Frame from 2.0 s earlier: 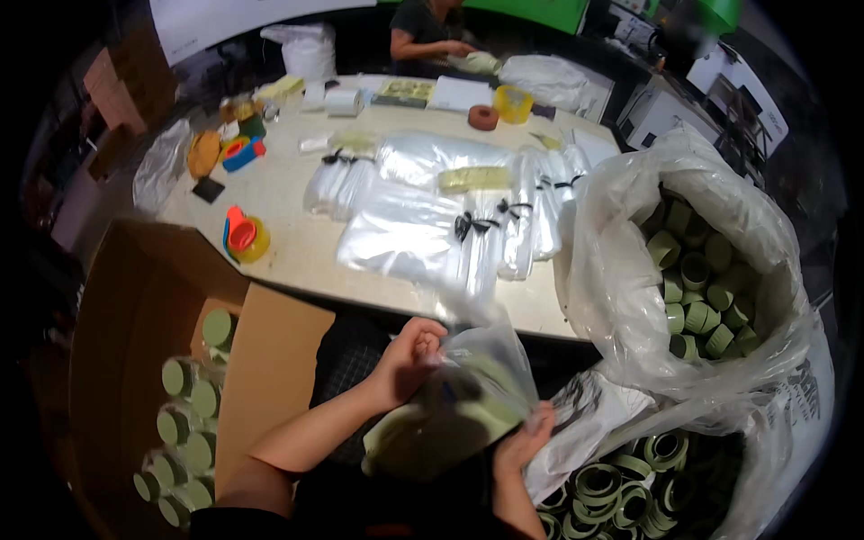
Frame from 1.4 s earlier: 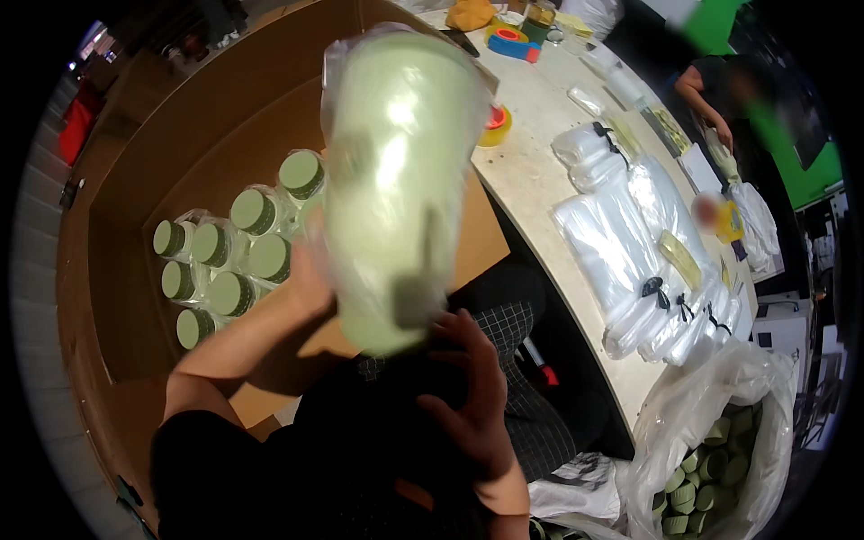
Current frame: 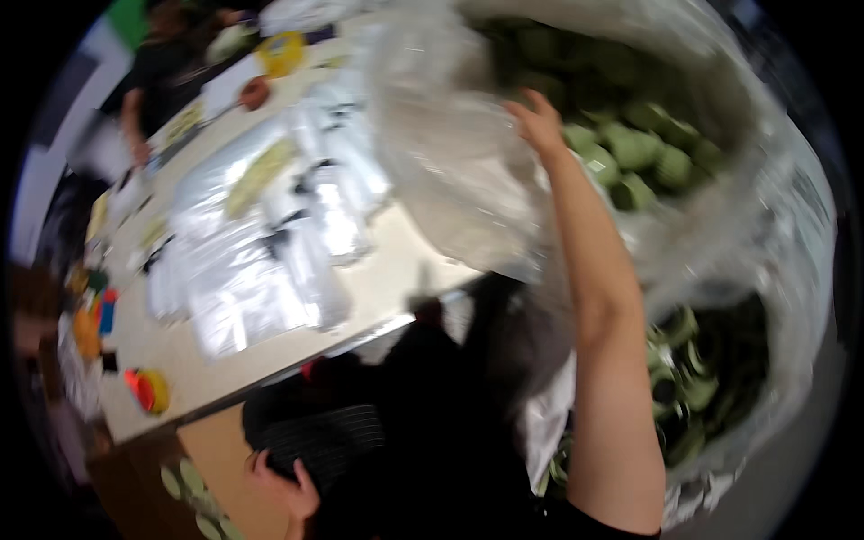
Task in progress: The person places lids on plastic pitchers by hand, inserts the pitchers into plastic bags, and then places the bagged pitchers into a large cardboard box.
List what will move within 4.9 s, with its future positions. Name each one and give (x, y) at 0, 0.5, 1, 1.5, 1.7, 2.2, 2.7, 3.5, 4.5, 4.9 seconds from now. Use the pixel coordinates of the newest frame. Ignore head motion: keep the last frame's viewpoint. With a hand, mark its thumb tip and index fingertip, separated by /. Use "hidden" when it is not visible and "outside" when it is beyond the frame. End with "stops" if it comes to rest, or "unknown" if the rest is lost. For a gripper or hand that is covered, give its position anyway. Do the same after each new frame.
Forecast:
green cup-shaped lid: hidden (363, 344) (307, 407) (307, 402) (307, 403) (310, 416) (311, 411) (303, 426) (314, 418) (312, 421)
left hand: (298, 465)/(266, 450) (322, 475)/(300, 462) outside outside outside outside outside (241, 341)/(243, 337) (290, 343)/(291, 340) (288, 344)/(289, 342)
right hand: (516, 109)/(537, 95) (368, 361)/(395, 299) (310, 411)/(307, 371) (309, 400)/(308, 366) (310, 402)/(307, 368) (313, 417)/(305, 380) (312, 408)/(307, 376) (302, 440)/(294, 391) (307, 424)/(307, 380) (306, 427)/(302, 384)

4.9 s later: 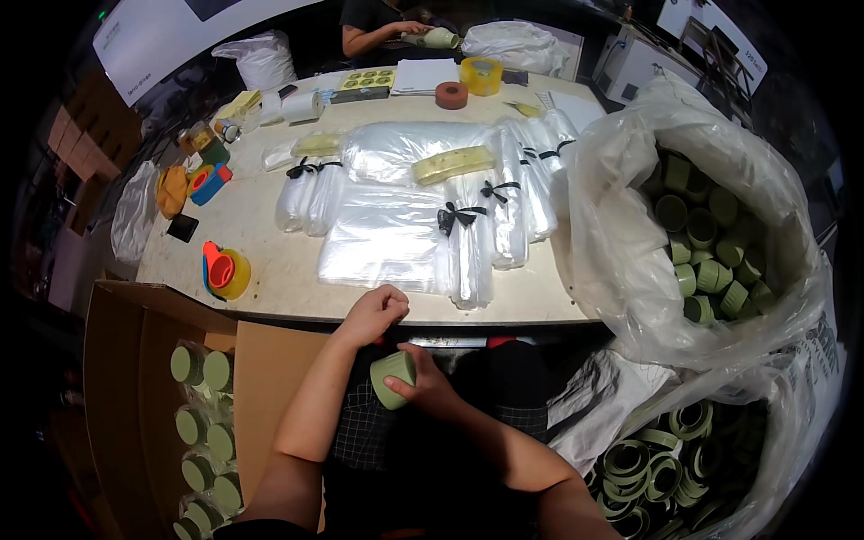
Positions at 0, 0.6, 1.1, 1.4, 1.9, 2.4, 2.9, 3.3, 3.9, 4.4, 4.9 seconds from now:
pale green pitcher body: hidden hidden (388, 171) (358, 200) (355, 216) (378, 367) (497, 458) (470, 451) (455, 418) (486, 477) (479, 446)
green cup-shaped lid: (393, 379) (395, 381) (415, 360) (425, 350) (431, 347) (499, 394) hidden hidden hidden hidden hidden
green ring base cap: hidden hidden hidden hidden hidden hidden hidden (626, 442) (509, 395) (543, 432) (524, 408)
left hand: (404, 307)/(404, 306) (403, 306)/(405, 304) (377, 277)/(335, 240) (381, 261)/(358, 220) (344, 257)/(343, 249) (262, 335)/(271, 312) (455, 481)/(471, 437) (425, 447)/(431, 427) (393, 423)/(414, 412) (468, 518)/(467, 480) (433, 488)/(426, 444)
right hand: (387, 382)/(400, 345) (388, 385)/(401, 347) (419, 350)/(422, 332) (439, 336)/(437, 321) (447, 337)/(445, 320) (495, 429)/(538, 365) (652, 442)/(665, 426) (622, 454)/(644, 449) (492, 476)/(487, 434) (529, 469)/(527, 441) (508, 443)/(513, 406)

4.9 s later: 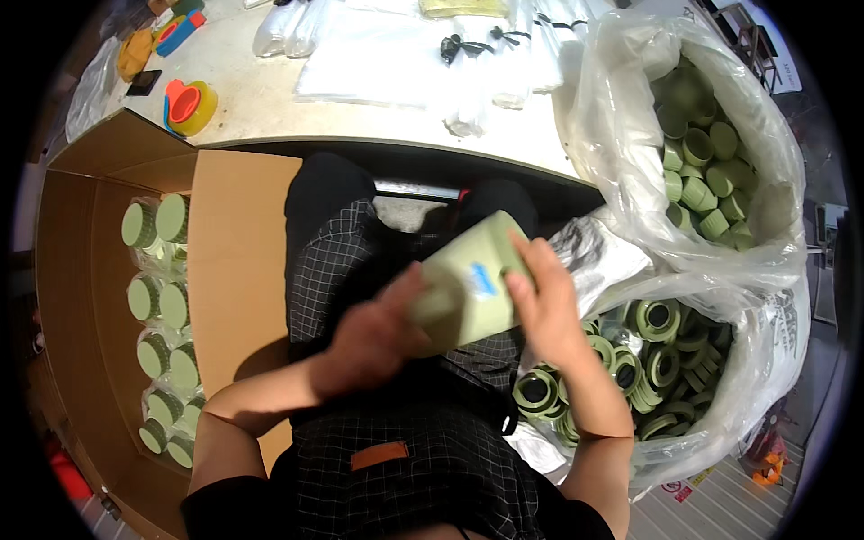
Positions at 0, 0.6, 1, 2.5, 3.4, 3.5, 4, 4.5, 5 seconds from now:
pale green pitcher body: (466, 286) (449, 296) (447, 289) (100, 348) hidden hidden hidden hidden (124, 355)
green cup-shaped lid: hidden hidden hidden (81, 389) hidden hidden hidden hidden (117, 356)
green ring base cap: (516, 250) (514, 281) (510, 271) hidden hidden hidden hidden hidden hidden
clear plastic bag: hidden (376, 86) (433, 97) (106, 314) hidden hidden hidden hidden hidden
left hand: (418, 330)/(413, 274) (396, 85)/(391, 88) (450, 115)/(457, 123) (118, 375)/(125, 368) (156, 300)/(138, 290) (199, 241)/(183, 219) (472, 207)/(484, 190) (448, 227)/(459, 205) (457, 226)/(463, 213)
right hand: (512, 275)/(514, 239) (554, 205)/(506, 201) (470, 144)/(473, 137) (265, 404)/(216, 346) (364, 197)/(361, 170) (422, 180)/(430, 151) (532, 259)/(536, 251) (533, 243)/(535, 227) (484, 154)/(485, 141)

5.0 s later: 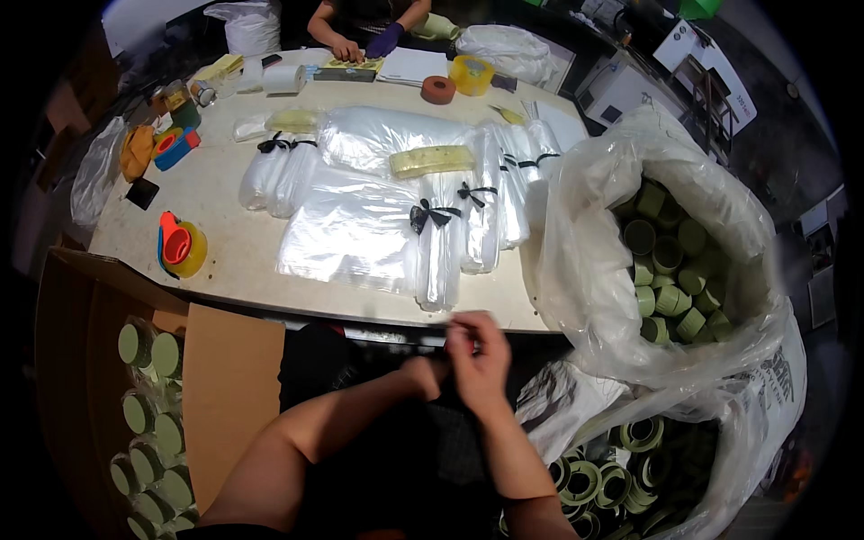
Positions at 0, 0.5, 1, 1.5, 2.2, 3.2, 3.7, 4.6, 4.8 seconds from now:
right hand: (450, 333)/(450, 320) (347, 360)/(348, 341) (349, 364)/(349, 346) stops

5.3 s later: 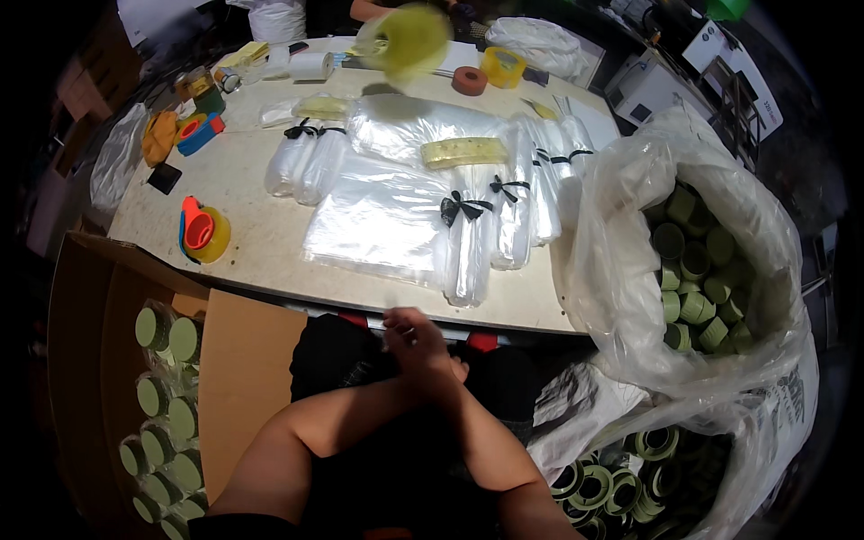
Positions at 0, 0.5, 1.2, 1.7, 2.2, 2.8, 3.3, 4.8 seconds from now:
pale green pitcher body: (405, 43) (331, 230) (278, 259) (302, 266) (387, 376) (366, 359) (400, 388) (454, 460)
green cup-shaped lid: hidden hidden (674, 308) (669, 291) (508, 439) (512, 423) (425, 494) hidden
left hand: (450, 382)/(456, 362) (323, 300)/(287, 253) (253, 221)/(235, 201) (236, 248)/(246, 241) (319, 347)/(338, 349) (264, 385)/(272, 370) (367, 283)/(387, 315) (409, 457)/(425, 434)
right hand: (386, 334)/(390, 313) (437, 320)/(440, 297) (665, 305)/(679, 301) (662, 294)/(683, 287) (517, 456)/(533, 400) (635, 443)/(634, 373) (445, 507)/(480, 475) (537, 437)/(538, 423)

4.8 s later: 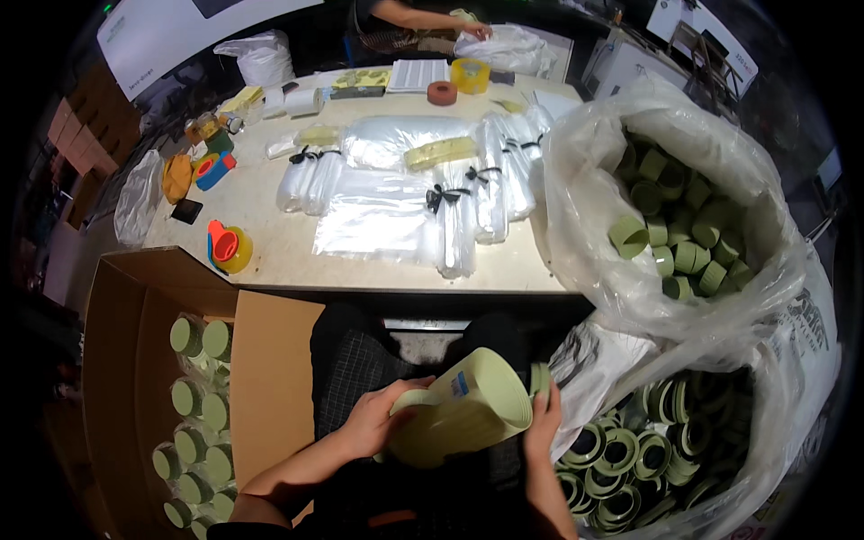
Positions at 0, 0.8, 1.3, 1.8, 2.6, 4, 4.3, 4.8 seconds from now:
pale green pitcher body: (459, 409) (446, 417) (447, 409) (455, 406) (449, 390) (285, 337) (152, 403) hidden
green cup-shaped lid: hidden hidden hidden hidden hidden (357, 437) (131, 406) hidden
green ring base cap: (540, 386) (503, 388) (496, 365) (500, 368) (489, 365) hidden hidden hidden
clear plastic bag: hidden hidden hidden hidden (381, 225) (275, 322) (162, 392) hidden
left hand: (416, 408)/(429, 385) (416, 426)/(421, 398) (436, 454)/(429, 402) (417, 428)/(417, 389) (389, 219)/(395, 226) (295, 420)/(279, 395) (153, 440)/(162, 440) (175, 456)/(170, 460)
right hand: (543, 391)/(544, 381) (494, 419)/(497, 380) (486, 393)/(492, 358) (491, 391)/(488, 364) (458, 283)/(453, 288) (358, 460)/(347, 406) (318, 477)/(287, 437) (298, 445)/(263, 419)

